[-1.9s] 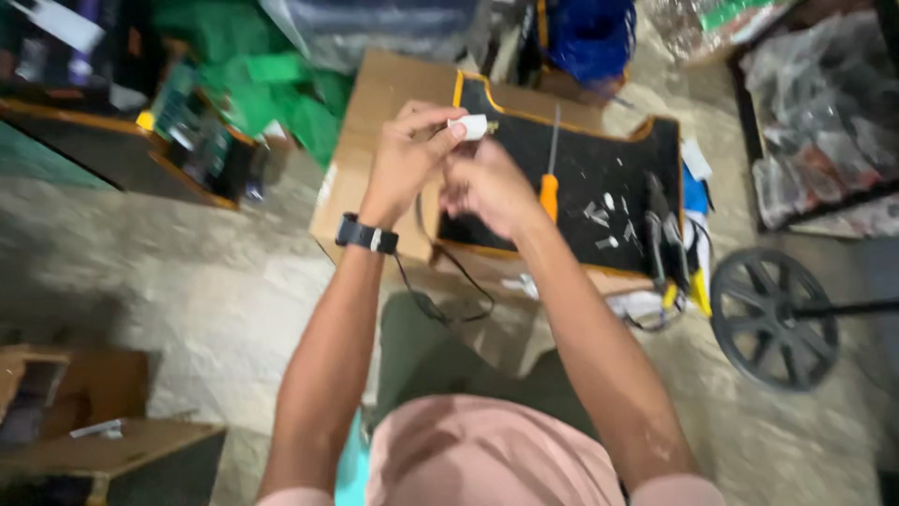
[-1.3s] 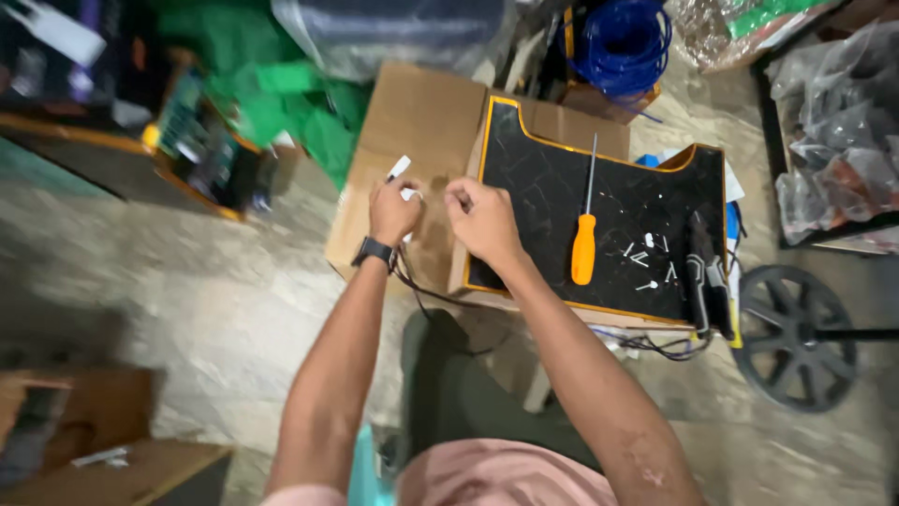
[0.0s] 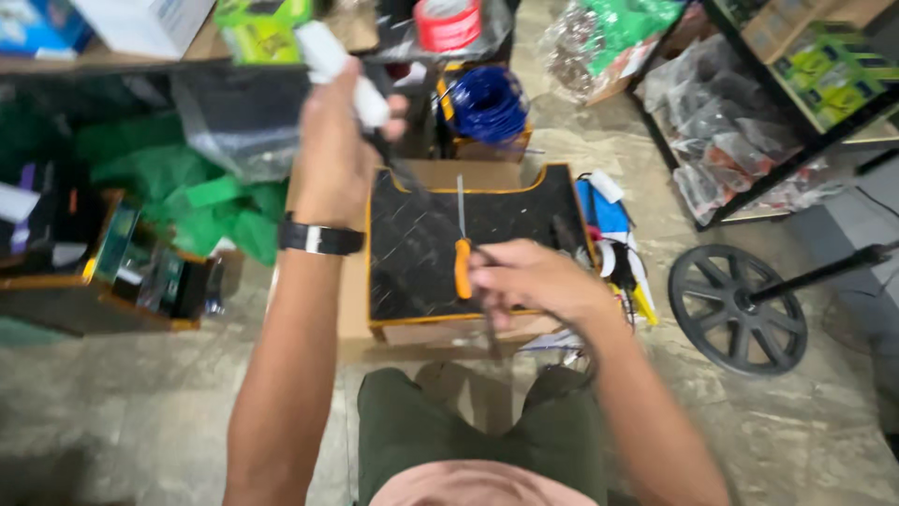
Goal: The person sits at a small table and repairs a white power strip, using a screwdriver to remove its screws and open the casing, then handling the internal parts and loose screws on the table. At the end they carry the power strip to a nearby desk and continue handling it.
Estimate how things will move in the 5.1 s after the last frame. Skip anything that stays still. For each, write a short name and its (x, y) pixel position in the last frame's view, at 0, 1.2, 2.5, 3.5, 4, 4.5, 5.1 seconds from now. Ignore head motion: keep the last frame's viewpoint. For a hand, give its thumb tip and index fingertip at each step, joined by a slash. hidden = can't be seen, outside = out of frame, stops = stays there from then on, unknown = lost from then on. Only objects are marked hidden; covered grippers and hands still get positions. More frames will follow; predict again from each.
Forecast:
white power strip with black cord: (339, 70) (559, 191) stops
left hand: (347, 62)/(363, 69) (606, 224)/(578, 179) outside outside outside outside outside
right hand: (476, 279)/(470, 289) (600, 294)/(611, 279) outside outside outside outside outside

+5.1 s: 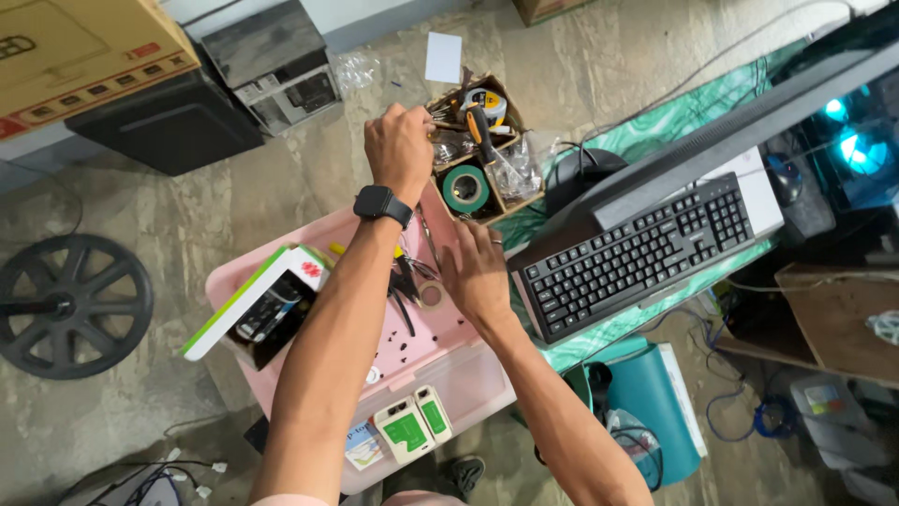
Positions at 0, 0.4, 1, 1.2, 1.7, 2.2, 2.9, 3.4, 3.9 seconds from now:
cardboard organizer box of tools and tape: (479, 149) (469, 198) (459, 253) (462, 268) (447, 263) (451, 283) outside outside outside
left hand: (425, 121)/(428, 122) (416, 154)/(417, 158) (422, 234)/(421, 184) (445, 276)/(448, 212) (433, 271)/(419, 253) (442, 283)/(443, 271) (238, 480)/(215, 475) outside outside
right hand: (448, 251)/(458, 220) (469, 282)/(462, 264) (447, 324)/(437, 310) (446, 338)/(437, 324) (480, 289)/(515, 254) (506, 288)/(526, 260) (287, 435)/(273, 404) outside outside

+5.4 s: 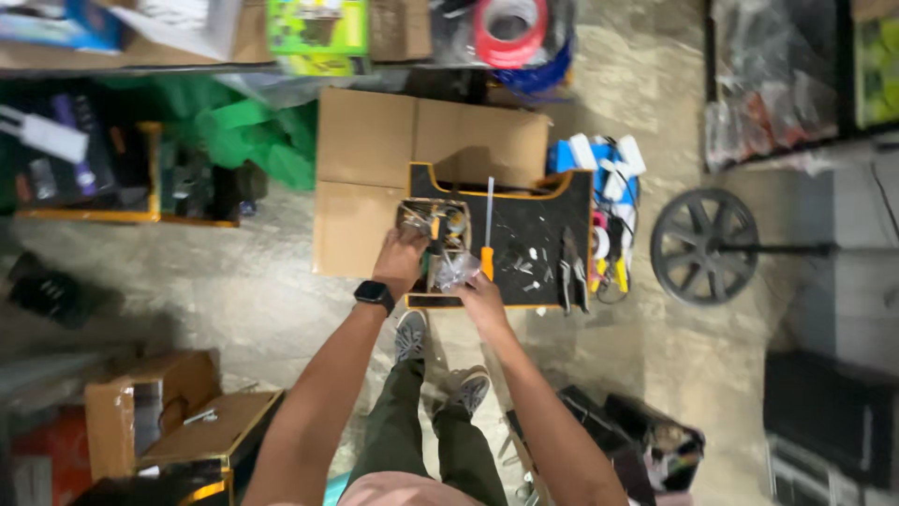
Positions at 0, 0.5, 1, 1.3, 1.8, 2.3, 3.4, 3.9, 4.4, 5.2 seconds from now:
left hand: (426, 248)/(439, 232) (495, 284)/(500, 271) (616, 459)/(630, 452) outside outside outside outside outside outside outside
right hand: (443, 275)/(445, 258) (514, 297)/(524, 282) (634, 461)/(643, 453) outside outside outside outside outside outside outside

